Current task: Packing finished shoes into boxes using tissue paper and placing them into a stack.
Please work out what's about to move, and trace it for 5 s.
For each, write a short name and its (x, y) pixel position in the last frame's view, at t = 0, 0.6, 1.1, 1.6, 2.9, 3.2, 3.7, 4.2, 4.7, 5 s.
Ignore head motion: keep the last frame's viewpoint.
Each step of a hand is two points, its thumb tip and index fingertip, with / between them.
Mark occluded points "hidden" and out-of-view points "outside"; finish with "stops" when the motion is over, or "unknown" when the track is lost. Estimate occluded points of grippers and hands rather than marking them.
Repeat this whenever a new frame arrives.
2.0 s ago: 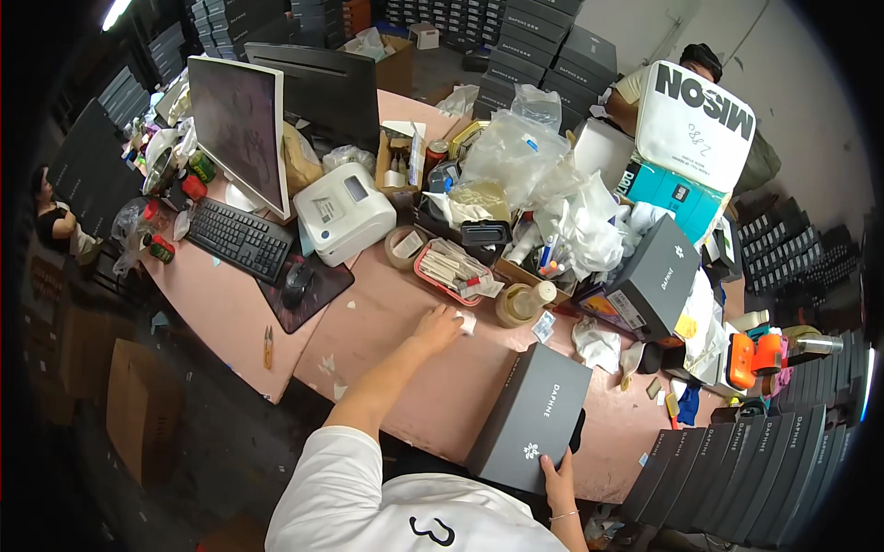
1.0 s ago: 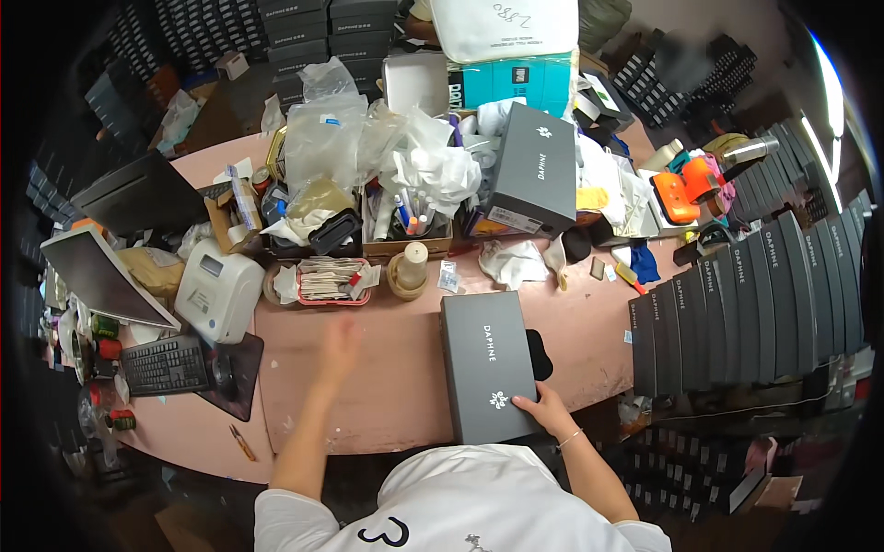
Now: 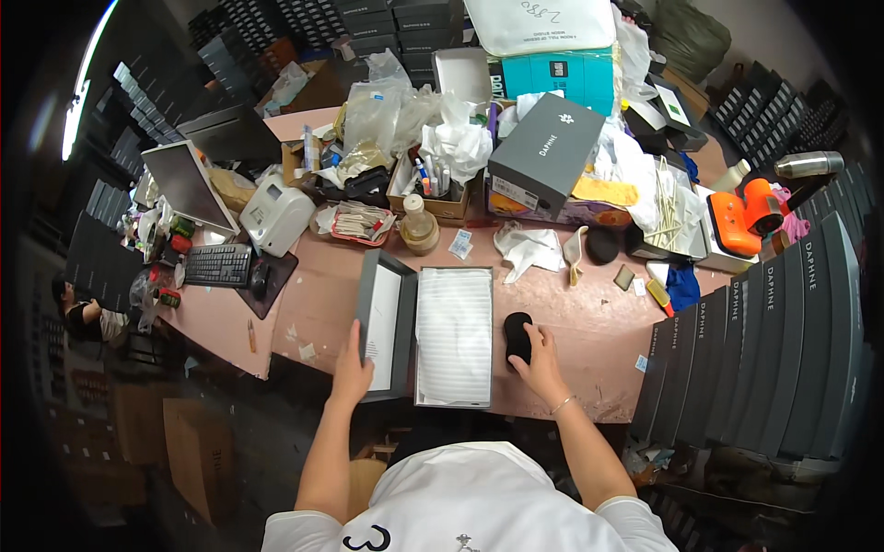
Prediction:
gray Daphne shoebox lid: (385, 326) (357, 321) stops
striped white tissue liner: (454, 335) (452, 332) (443, 332) (521, 316) (455, 331) (452, 332) (495, 322) (499, 315) stops
black oblong sponge: (518, 339) (546, 285) stops
white shoe wrapping bag: hidden hidden hidden hidden (430, 327) (430, 327) (437, 343) (437, 318) (430, 330) (387, 338)
white shoe wrapping bag: hidden hidden hidden (462, 316) (578, 356) stops
silver high-heeled sandal: hidden hidden hidden hidden hidden hidden hidden hidden (396, 315) (365, 306)
left hand: (365, 361)/(350, 322) (418, 380)/(410, 340) (414, 346)/(417, 324) (446, 383)/(450, 351) (372, 391)/(392, 411) (402, 333)/(405, 316) (410, 320)/(432, 320) (396, 330)/(393, 312) (378, 298)/(405, 299) (342, 282)/(374, 283)
right hand: (510, 359)/(521, 330) (449, 364)/(451, 346) (463, 371)/(467, 359) (464, 336)/(474, 303) (379, 356)/(374, 327) (458, 365)/(478, 336) (484, 362)/(495, 350) (441, 358)/(455, 338) (388, 353)/(375, 323) (428, 364)/(434, 338)

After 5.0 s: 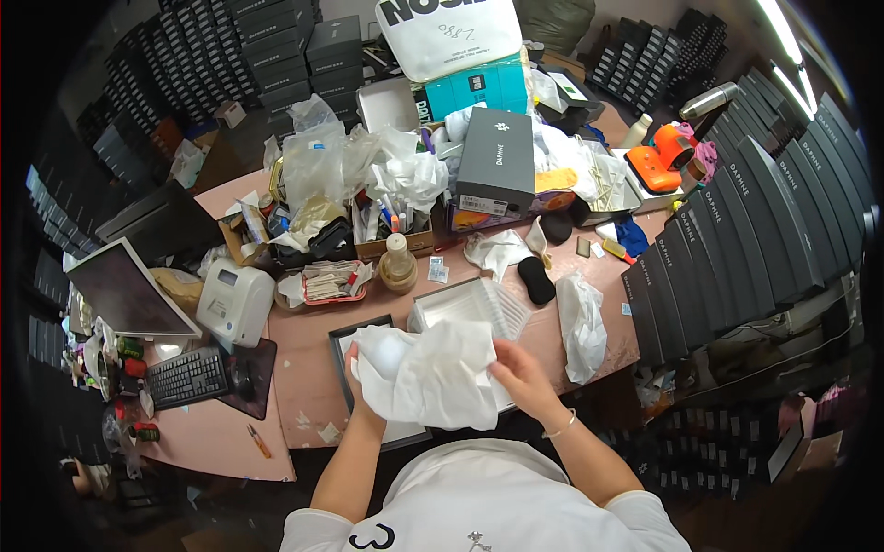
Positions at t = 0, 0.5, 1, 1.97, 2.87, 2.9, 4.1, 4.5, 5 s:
black oblong sponge: (536, 280) (536, 280) (536, 280) (536, 280) (569, 243) (568, 244) (551, 239) (520, 270) (523, 237)
white shoe wrapping bag: (434, 375) (432, 329) (471, 338) stops
silver high-heeled sandal: (391, 357) (552, 327) (481, 403) (448, 432) (493, 418) (493, 418) (482, 428) (480, 432) (481, 435)
curved yellow insole: (537, 240) (537, 240) (537, 240) (537, 240) (537, 240) (537, 240) (537, 240) (492, 251) (498, 257)
left hand: (352, 344)/(385, 332) (432, 356)/(438, 340) (475, 359)/(511, 387) (414, 358)/(428, 340) (515, 423)/(525, 410) (514, 422)/(524, 408) (508, 425)/(517, 406) (505, 429)/(514, 408) (501, 422)/(510, 409)
right hand: (481, 381)/(474, 355) (577, 353)/(570, 344) (538, 364)/(523, 356) (505, 387)/(486, 383) (559, 244)/(562, 230) (557, 246)/(559, 234) (545, 247)/(550, 236) (512, 277)/(511, 263) (523, 257)/(523, 240)

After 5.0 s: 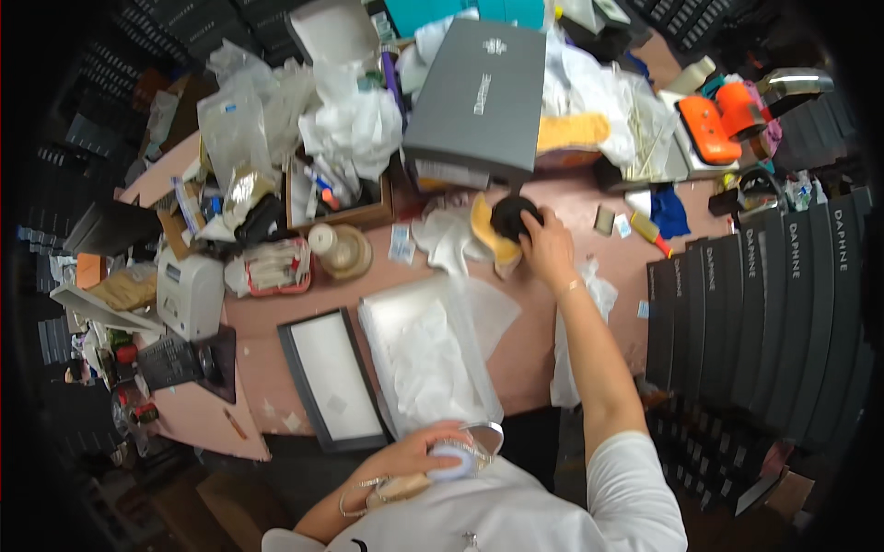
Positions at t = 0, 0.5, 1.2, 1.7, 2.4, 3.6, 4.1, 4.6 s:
black oblong sponge: (522, 221) (467, 451) (472, 466) (528, 321) stops
silver high-heeled sandal: (431, 472) (414, 484) (412, 499) (406, 428) (409, 438) (364, 398) (371, 408) (398, 413)
left hand: (455, 462)/(470, 443) (436, 458)/(447, 446) (441, 487)/(448, 435) (400, 402)/(400, 370) (407, 432)/(387, 416) (359, 405)/(376, 410) (368, 409)/(393, 420) (345, 441)/(365, 441)
right hand: (524, 234)/(527, 209) (482, 469)/(475, 459) (474, 486)/(467, 480) (430, 427)/(436, 374) (419, 427)/(429, 409) (405, 467)/(398, 446) (385, 483)/(379, 468) (420, 458)/(417, 452)

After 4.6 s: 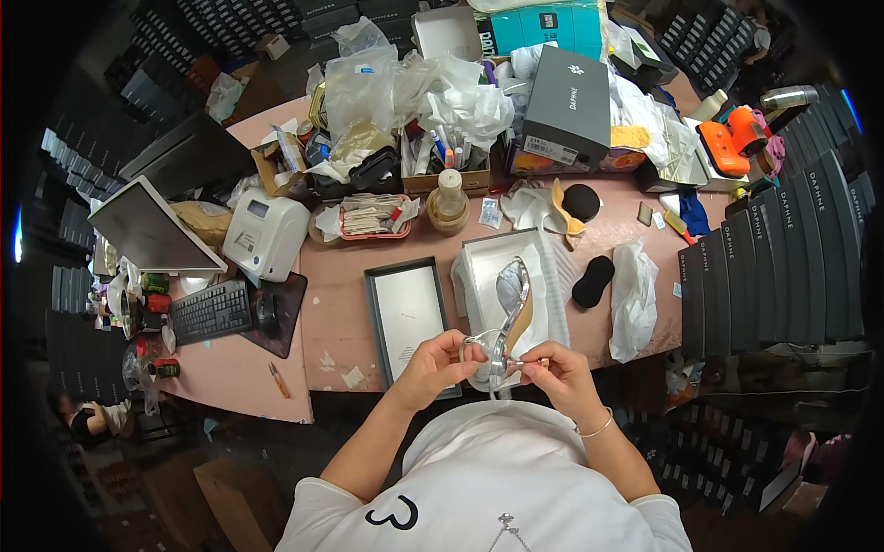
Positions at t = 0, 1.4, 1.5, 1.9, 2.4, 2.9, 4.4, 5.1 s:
white shoe wrapping bag: (633, 299) (633, 299) (633, 299) (633, 299) (634, 303) (473, 304) (409, 300) (409, 300)
silver high-heeled sandal: (507, 324) (515, 325) (514, 323) (542, 310) (545, 281) stops
silver high-heeled sandal: hidden hidden hidden hidden hidden (480, 247) (489, 287) (495, 404)
left hand: (458, 346)/(474, 351) (450, 281)/(460, 291) (447, 276)/(457, 285) (508, 309)/(504, 313) (528, 344)/(525, 324) (473, 321)/(481, 306) (474, 295)/(492, 280) (522, 379)/(529, 351)
right hand: (527, 367)/(523, 362) (557, 338)/(546, 321) (547, 338)/(535, 319) (546, 362)/(542, 341) (626, 317)/(638, 303) (543, 372)/(536, 354) (519, 341)/(536, 284) (586, 285)/(599, 278)

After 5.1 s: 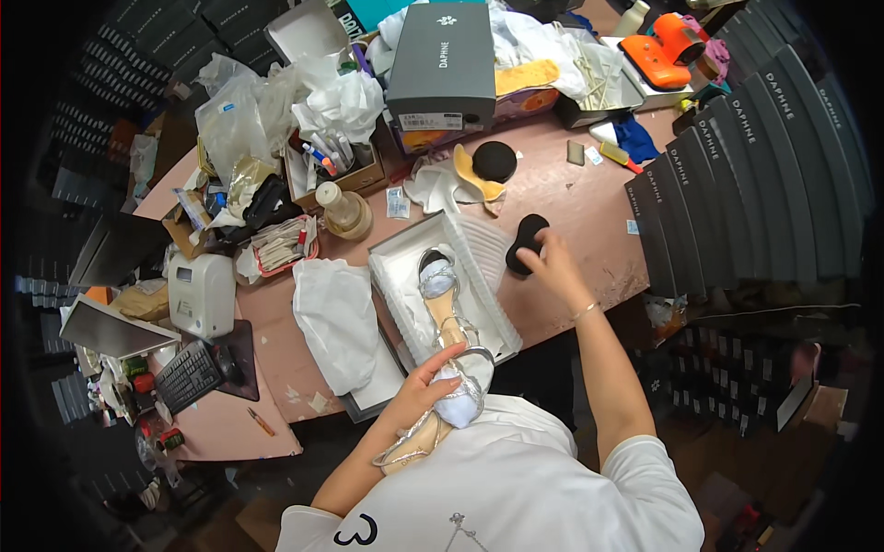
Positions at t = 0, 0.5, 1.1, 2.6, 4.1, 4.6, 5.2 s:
black oblong sponge: (526, 246) (492, 320) (458, 363) (532, 228) stops
silver high-heeled sandal: (439, 411) (439, 415) (434, 432) (431, 375) (434, 371) (381, 346) (387, 350)
left hand: (460, 381)/(465, 346) (452, 382)/(453, 363) (460, 394)/(468, 372) (418, 368)/(412, 325) (416, 357)/(405, 324) (383, 326)/(406, 307) (390, 334)/(418, 315)
right hand: (519, 254)/(534, 241) (513, 331)/(503, 311) (474, 384)/(465, 375) (447, 364)/(455, 345) (444, 351)/(449, 316) (424, 415)/(424, 397) (410, 403)/(416, 402)

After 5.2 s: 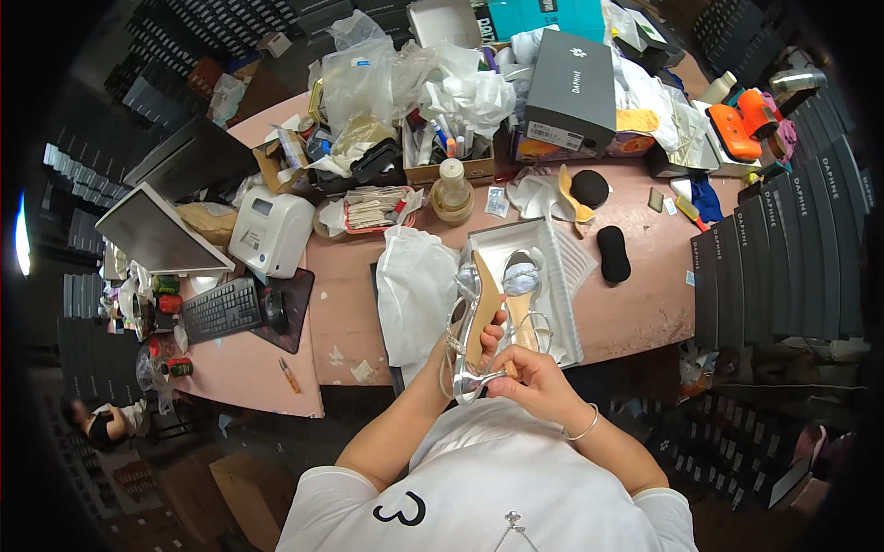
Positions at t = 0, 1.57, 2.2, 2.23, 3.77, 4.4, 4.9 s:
white shoe wrapping bag: (416, 293) (416, 293) (416, 293) (416, 293) (625, 323) (661, 282) (661, 282)
silver high-heeled sandal: (474, 326) (506, 352) (553, 333) (559, 329) (615, 321) (658, 275) (658, 275)
left hand: (476, 313)/(501, 304) (499, 323)/(500, 296) (450, 261)/(448, 228) (424, 238)/(416, 215) (577, 437)/(610, 432) (488, 310)/(488, 296) (512, 332)/(507, 304)
right hand: (494, 375)/(497, 378) (578, 326)/(564, 327) (571, 378)/(541, 340) (576, 371)/(544, 337) (615, 284)/(608, 271) (525, 331)/(527, 310) (532, 377)/(536, 310)

